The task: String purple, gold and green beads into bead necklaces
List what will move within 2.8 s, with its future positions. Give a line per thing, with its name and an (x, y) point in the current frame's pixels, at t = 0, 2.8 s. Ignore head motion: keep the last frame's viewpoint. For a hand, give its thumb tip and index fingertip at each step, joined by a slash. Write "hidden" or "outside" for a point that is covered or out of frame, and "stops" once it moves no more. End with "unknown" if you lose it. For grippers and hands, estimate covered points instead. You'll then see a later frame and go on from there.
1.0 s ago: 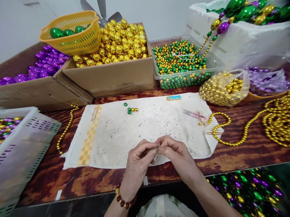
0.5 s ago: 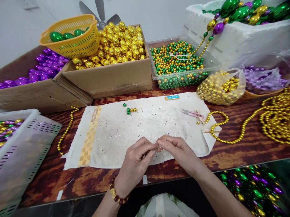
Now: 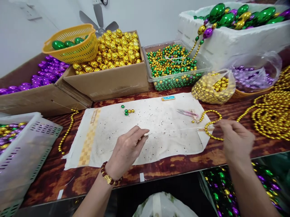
left hand: (146, 137)/(150, 133) (126, 115)/(124, 114)

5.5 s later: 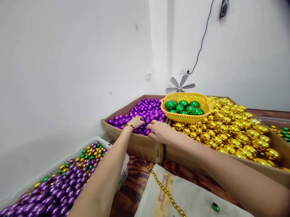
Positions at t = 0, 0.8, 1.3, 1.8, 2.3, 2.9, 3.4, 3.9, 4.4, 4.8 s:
yellow plastic basket of green beads: (186, 108) (186, 108) (186, 108) (186, 108) (183, 105) (182, 110) (173, 103) (184, 112) (190, 121) (194, 122)
large purple bead: hidden hidden (192, 186) (198, 192) (205, 199) stops
large purple bead: hidden hidden (173, 183) hidden hidden (165, 174) stops
large purple bead: hidden hidden (175, 177) (179, 176) (172, 182) stops
left hand: (145, 122)/(143, 120) (135, 106)/(135, 106) (182, 185)/(185, 172) (184, 182)/(183, 166) (184, 163)/(184, 153) (181, 121)/(177, 113) (170, 112)/(166, 109) (182, 123)/(179, 120) (192, 137)/(186, 131) (206, 146)/(194, 126)
right hand: (150, 132)/(149, 131) (147, 128)/(145, 122) (202, 196)/(196, 184) (208, 145)/(203, 141) (203, 115)/(199, 114) (208, 120)/(202, 120) (221, 112)/(220, 109) (227, 132)/(219, 128) (253, 149)/(240, 143) outside

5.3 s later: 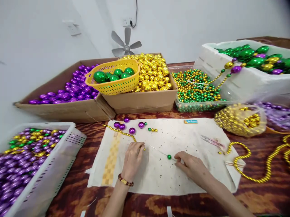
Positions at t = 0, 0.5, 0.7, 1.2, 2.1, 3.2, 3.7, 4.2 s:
long beading needle with thread: (163, 153) (163, 156) (165, 147) (164, 143) (168, 148) (172, 137) (168, 141) (169, 142)
small green bead: (169, 157) (170, 157) (174, 151) (173, 153) (177, 158) (181, 150) (181, 154) (181, 154)
large purple bead: (132, 131) (132, 131) (133, 130) (149, 129) (155, 126) (176, 143) (173, 148) (173, 148)
left hand: (143, 147)/(145, 146) (131, 133)/(127, 127) (136, 132)/(132, 125) (147, 129)/(147, 123) (152, 127)/(151, 122) (159, 127)/(159, 124) stops
right hand: (179, 162)/(177, 161) (179, 158)/(179, 164) (179, 156)/(181, 162) (176, 156)/(175, 162) (180, 163)/(180, 169) (184, 154)/(182, 159) (184, 159)/(184, 166) (185, 159)/(183, 166)

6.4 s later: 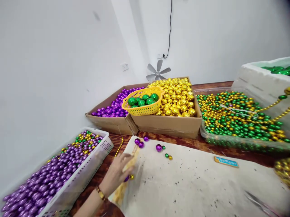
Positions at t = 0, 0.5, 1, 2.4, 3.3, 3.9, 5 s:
short gold bead strand: (119, 148) (119, 158) stops
long beading needle with thread: hidden hidden hidden hidden (231, 152) (217, 156) (187, 186)
large green bead: hidden hidden (163, 129) (275, 159) (225, 187) (188, 170) (175, 158)
left hand: (132, 163)/(135, 156) (133, 101)/(133, 97) (161, 135)/(162, 116) outside (219, 191)/(217, 171) (188, 174)/(184, 159) (168, 154)/(171, 147)

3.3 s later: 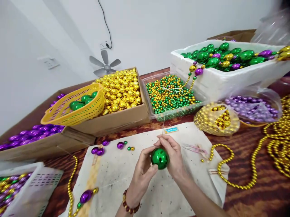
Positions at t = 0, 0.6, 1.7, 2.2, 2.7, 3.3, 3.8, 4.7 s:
long beading needle with thread: (163, 128) (157, 135) (140, 173) hidden hidden (141, 154) (149, 154) (147, 155)
large green bead: (159, 159) (136, 160) (121, 156) (124, 165) (122, 169) (143, 165) (154, 163) (153, 164)
left hand: (155, 164)/(155, 148) (135, 164)/(133, 152) (112, 156)/(118, 148) (114, 172)/(118, 156) (113, 176)/(116, 158) (138, 168)/(136, 155) (128, 151)/(132, 147) (129, 153)/(133, 148)
right hand: (163, 138)/(160, 137) (155, 149)/(154, 143) (149, 185)/(147, 188) unknown

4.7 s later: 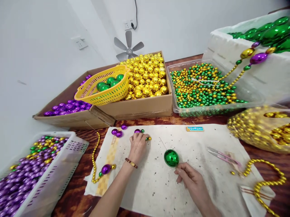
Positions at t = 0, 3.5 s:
left hand: (145, 141)/(149, 137) (94, 141)/(98, 142)

